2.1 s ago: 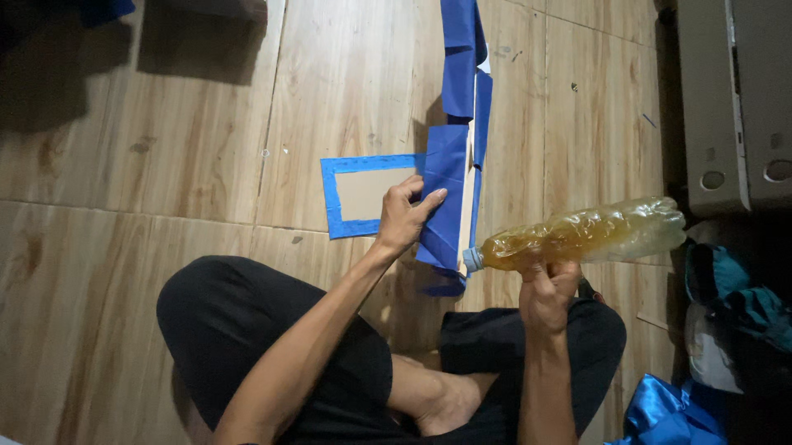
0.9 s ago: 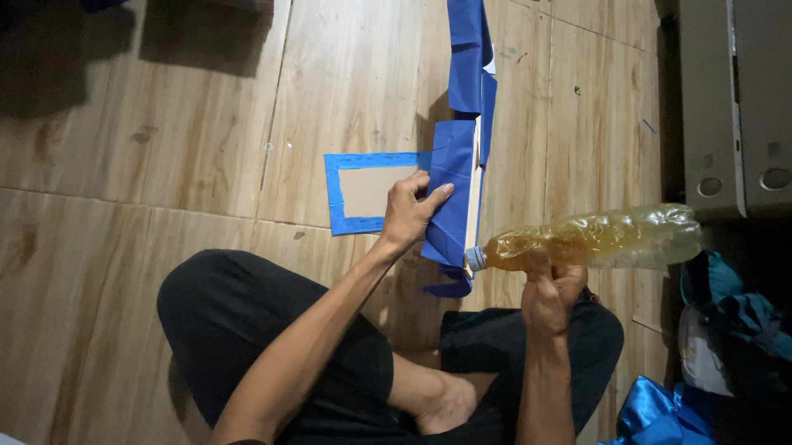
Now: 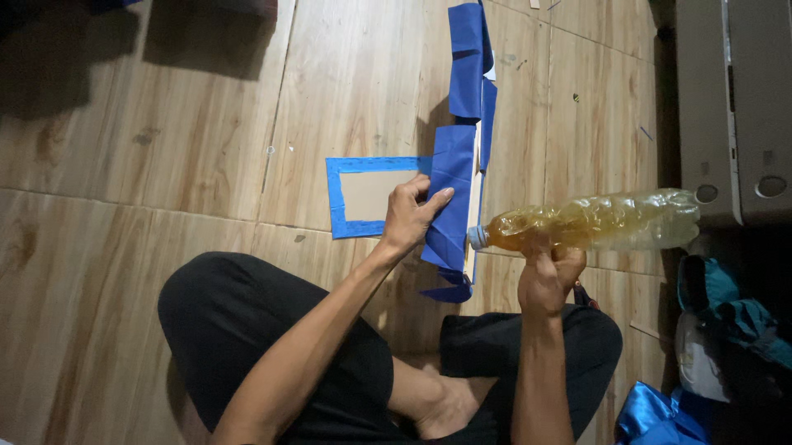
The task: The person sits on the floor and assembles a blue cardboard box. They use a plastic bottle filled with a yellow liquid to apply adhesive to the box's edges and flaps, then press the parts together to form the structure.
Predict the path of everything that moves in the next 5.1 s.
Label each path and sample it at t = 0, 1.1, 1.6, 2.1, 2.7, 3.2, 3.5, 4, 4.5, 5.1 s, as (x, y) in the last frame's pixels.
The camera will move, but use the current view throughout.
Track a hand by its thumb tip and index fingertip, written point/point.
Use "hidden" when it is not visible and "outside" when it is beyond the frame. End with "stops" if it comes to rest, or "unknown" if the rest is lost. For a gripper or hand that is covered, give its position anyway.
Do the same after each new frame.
plastic bottle of yellow glue: (587, 222) (588, 175) (588, 155) (587, 139) (583, 126) (582, 116) (574, 127) (550, 207) (551, 222) (559, 226)
left hand: (454, 196)/(441, 211) (450, 198)/(439, 214) (450, 197)/(440, 213) (451, 198)/(439, 214) (447, 200)/(438, 213) (448, 198)/(440, 211) (442, 194)/(435, 207) (429, 173)/(423, 188) (415, 173)/(410, 185) (432, 196)/(427, 206)
right hand: (542, 245)/(565, 227) (541, 187)/(554, 178) (540, 165)/(558, 156) (539, 143)/(557, 137) (542, 128)/(561, 123) (540, 119)/(566, 115) (534, 128)/(558, 127) (576, 203)/(546, 210) (562, 231)/(577, 240) (474, 197)/(466, 166)

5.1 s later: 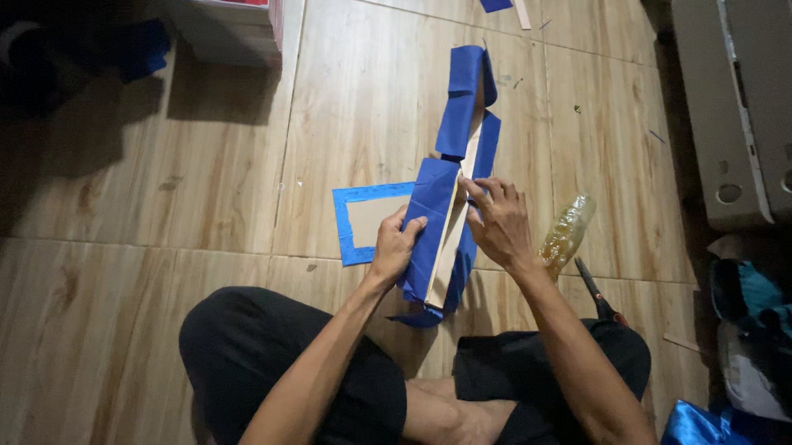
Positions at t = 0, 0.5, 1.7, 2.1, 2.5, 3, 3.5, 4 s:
hinged wooden box with blue covering: (454, 180) (455, 176) (470, 178) (473, 178) stops
left hand: (429, 219)/(425, 229) (428, 218)/(430, 225) (440, 225)/(437, 237) (441, 226)/(440, 235) stops
right hand: (474, 217)/(462, 187) (477, 215)/(459, 192) (468, 295)/(440, 284) (472, 284)/(446, 266) (459, 324)/(440, 313) (466, 317)/(441, 301) (465, 311)/(446, 292) (473, 298)/(449, 275)

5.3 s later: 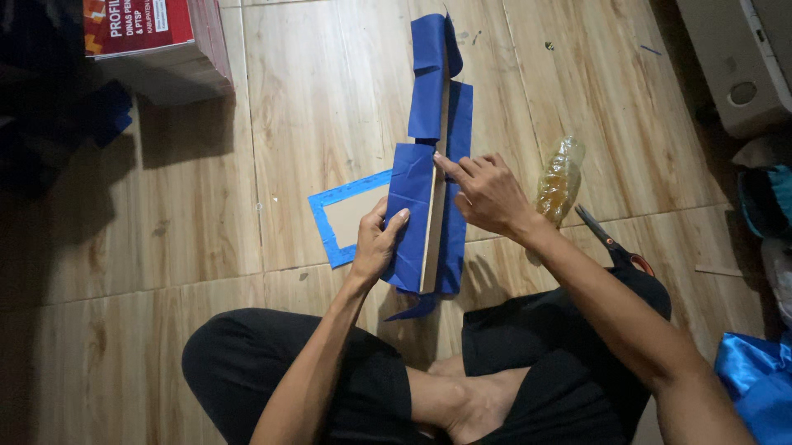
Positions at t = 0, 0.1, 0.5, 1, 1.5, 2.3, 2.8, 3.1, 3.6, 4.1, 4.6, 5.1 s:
hinged wooden box with blue covering: (433, 157) (433, 157) (434, 157) (420, 166) (406, 224) (408, 234) (402, 235) (399, 235) (402, 234) (399, 233) (409, 231) (414, 231)
left hand: (411, 213)/(415, 218) (409, 212)/(413, 218) (411, 212)/(412, 222) (379, 192)/(379, 205) (333, 201)/(332, 198) (357, 237)/(351, 235) (350, 228)/(351, 229) (354, 230)/(354, 230) (356, 231)/(356, 230) (353, 232)/(355, 233) (356, 229)/(358, 229) (361, 231)/(361, 228)
right hand: (463, 200)/(436, 165) (464, 206)/(435, 175) (445, 307)/(423, 294) (449, 257)/(431, 221) (449, 321)/(405, 270) (401, 301)/(412, 241) (427, 248)/(393, 207) (425, 213)/(380, 174) (429, 213)/(383, 173) (444, 261)/(397, 257) (437, 295)/(397, 297) (434, 254)/(396, 233)

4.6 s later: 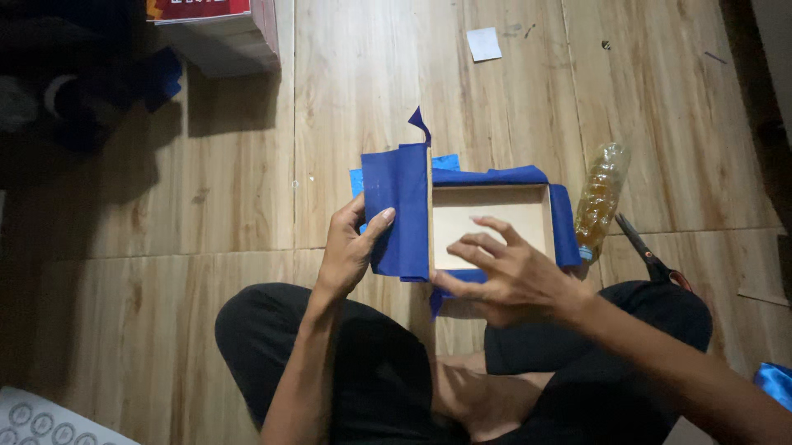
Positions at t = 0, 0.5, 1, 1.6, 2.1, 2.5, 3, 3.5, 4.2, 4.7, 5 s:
hinged wooden box with blue covering: (450, 222) (455, 223) (453, 221) (453, 220) (455, 217) (431, 216) (418, 247) (428, 242) stops
left hand: (397, 215)/(399, 216) (401, 217)/(402, 215) (400, 215)/(402, 212) (398, 211)/(398, 210) (369, 195)/(373, 215) (389, 205)/(367, 204) (386, 202)/(372, 210) (384, 181)/(378, 197) stops
right hand: (471, 289)/(433, 287) (470, 248)/(436, 223) (465, 250)/(432, 225) (460, 285)/(429, 259) (419, 273)/(434, 217) (394, 228)/(427, 156) (414, 251)/(441, 198) (440, 177)/(425, 128) (444, 190)/(419, 160) (446, 189)/(424, 156) (436, 240)/(410, 219)

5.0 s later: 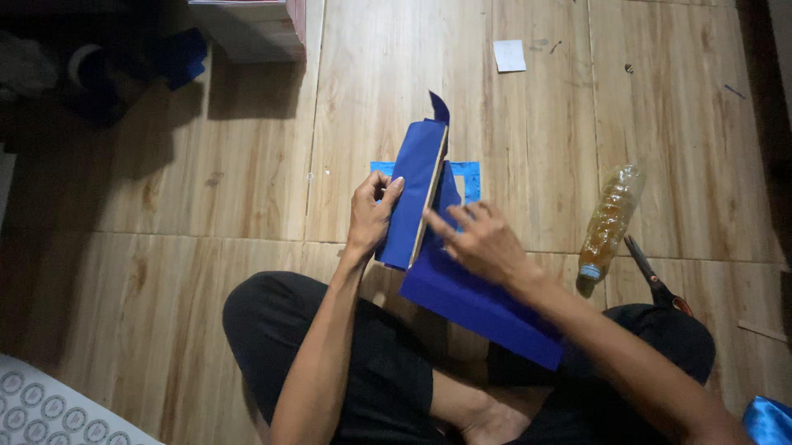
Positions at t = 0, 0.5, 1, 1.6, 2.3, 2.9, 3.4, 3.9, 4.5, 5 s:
right hand: (449, 243)/(425, 220) (432, 275)/(417, 266) (438, 274)/(415, 275) (460, 229)/(434, 217) (457, 243)/(430, 226) (460, 236)/(429, 212) (451, 249)/(422, 242) (474, 199)/(445, 172) (473, 183)/(457, 146) (468, 210)/(448, 165)

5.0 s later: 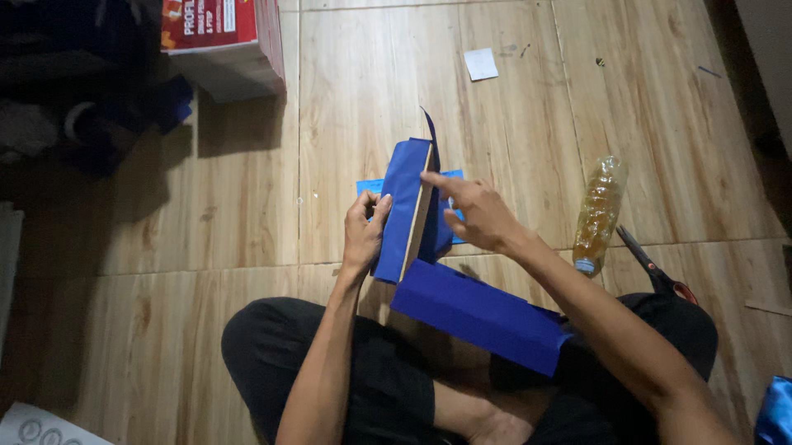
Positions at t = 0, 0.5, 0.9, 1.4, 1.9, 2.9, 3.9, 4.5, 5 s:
hinged wooden box with blue covering: (431, 256) (429, 256) (430, 256) (437, 248) (423, 239) (419, 233) (432, 226) stops
left hand: (390, 201)/(388, 215) (392, 200)/(388, 214) (391, 200)/(388, 214) (365, 192)/(368, 208) (341, 182)/(353, 182) (336, 188)/(340, 186) (342, 189)/(346, 185) (343, 191)/(357, 194) (350, 187)/(350, 191)
right hand: (449, 220)/(423, 178) (440, 261)/(406, 241) (441, 267)/(410, 255) (441, 235)/(422, 215) (426, 256)/(411, 231) (411, 281)/(384, 246) (401, 255)/(376, 232) (430, 244)/(377, 227) (413, 296)/(386, 252)

